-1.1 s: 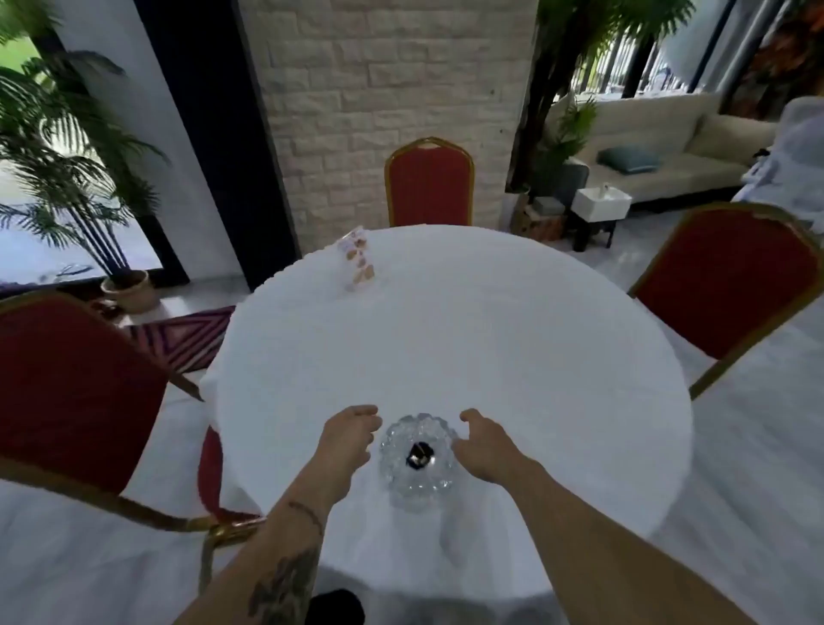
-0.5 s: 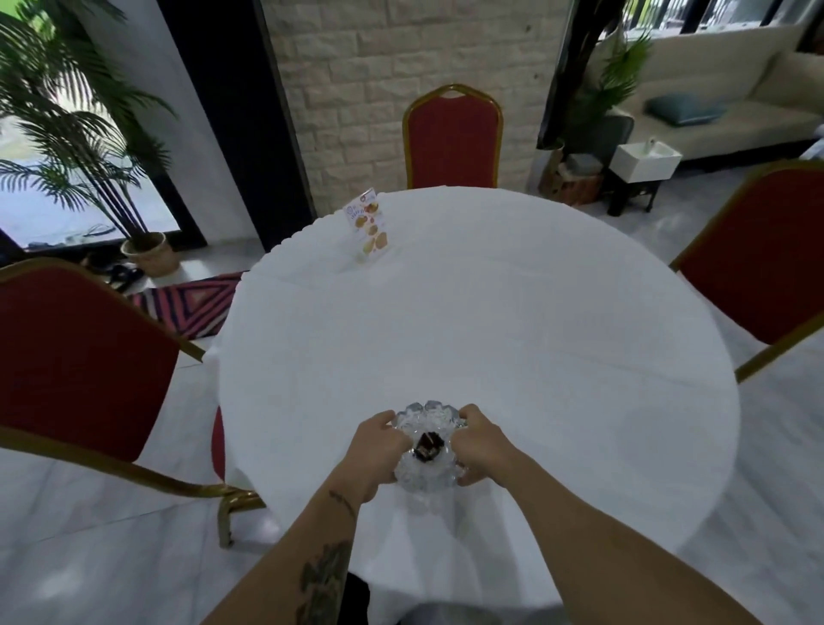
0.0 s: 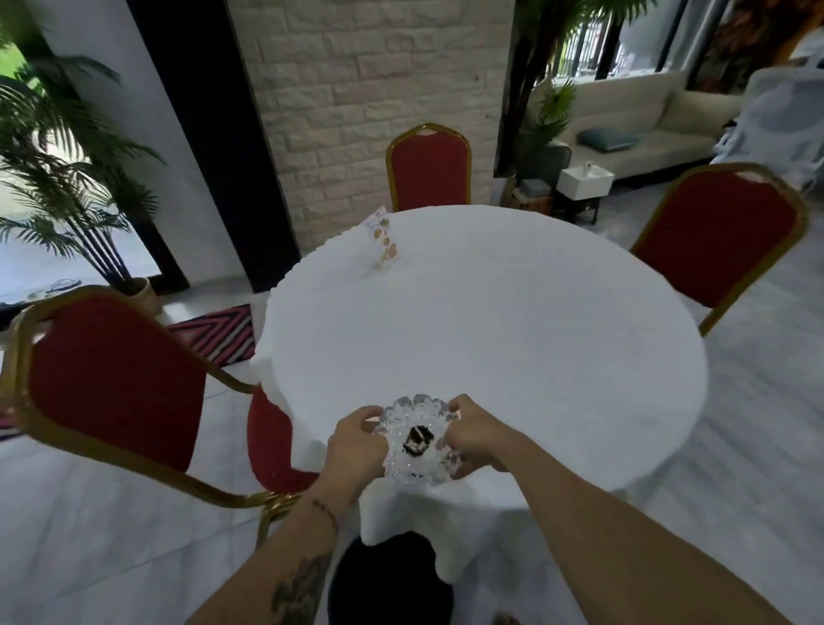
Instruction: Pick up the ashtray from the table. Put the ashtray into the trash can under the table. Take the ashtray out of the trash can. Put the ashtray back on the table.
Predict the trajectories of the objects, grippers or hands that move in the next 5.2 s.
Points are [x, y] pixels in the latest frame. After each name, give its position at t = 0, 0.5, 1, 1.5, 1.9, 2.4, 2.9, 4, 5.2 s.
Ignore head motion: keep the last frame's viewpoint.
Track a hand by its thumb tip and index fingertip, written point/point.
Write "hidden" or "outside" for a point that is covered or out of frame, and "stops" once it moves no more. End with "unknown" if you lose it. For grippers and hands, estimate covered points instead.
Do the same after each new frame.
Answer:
clear glass ashtray: [417, 439] [302, 558] [344, 592] [371, 596] [384, 586] [380, 597] [384, 601] [383, 599] [329, 619]
small dark wrapper: [417, 441] [300, 550] [343, 588] [369, 592] hidden hidden hidden hidden hidden
left hand: [378, 447]/[386, 414] [258, 560]/[279, 513] [315, 591]/[332, 559] [348, 593]/[353, 579] [371, 585]/[378, 568] [362, 602]/[374, 583] [363, 604]/[376, 587] [365, 603]/[378, 580] [305, 608]/[315, 597]
right hand: [451, 438]/[446, 412] [349, 550]/[340, 513] [372, 588]/[365, 558] [390, 584]/[383, 571] [405, 590]/[397, 572] [401, 602]/[393, 581] [406, 606]/[399, 583] [405, 603]/[398, 589] [358, 604]/[345, 572]

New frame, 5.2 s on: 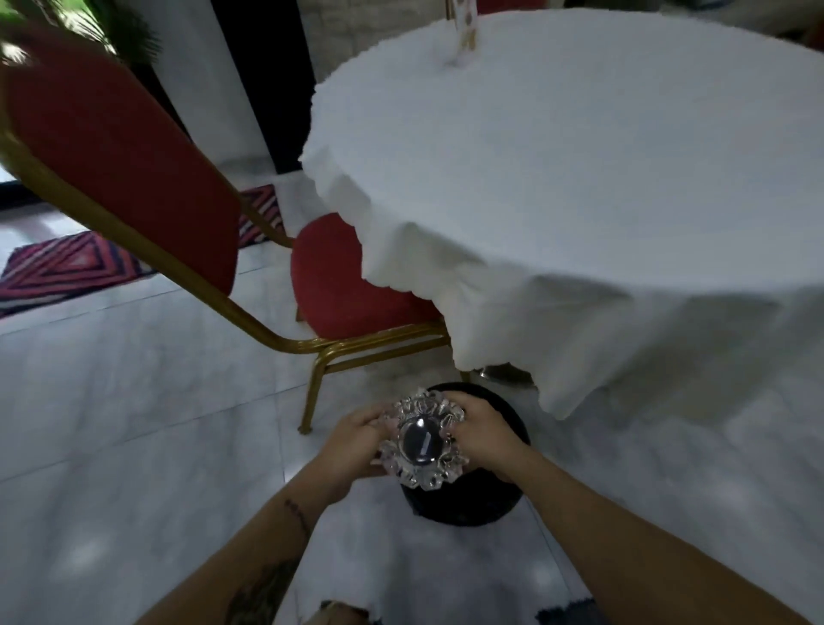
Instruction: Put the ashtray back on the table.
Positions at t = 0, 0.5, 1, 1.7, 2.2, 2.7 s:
clear glass ashtray: [422, 439] [392, 320] [502, 134] [594, 129] [598, 138] [598, 145]
left hand: [396, 424]/[408, 411] [332, 290]/[363, 265] [434, 87]/[446, 98] [555, 126]/[550, 122] [565, 129]/[550, 124] [564, 136]/[537, 132]
right hand: [453, 430]/[433, 399] [463, 298]/[427, 253] [580, 121]/[539, 89] [651, 110]/[616, 102] [654, 126]/[622, 127] [653, 127]/[637, 112]

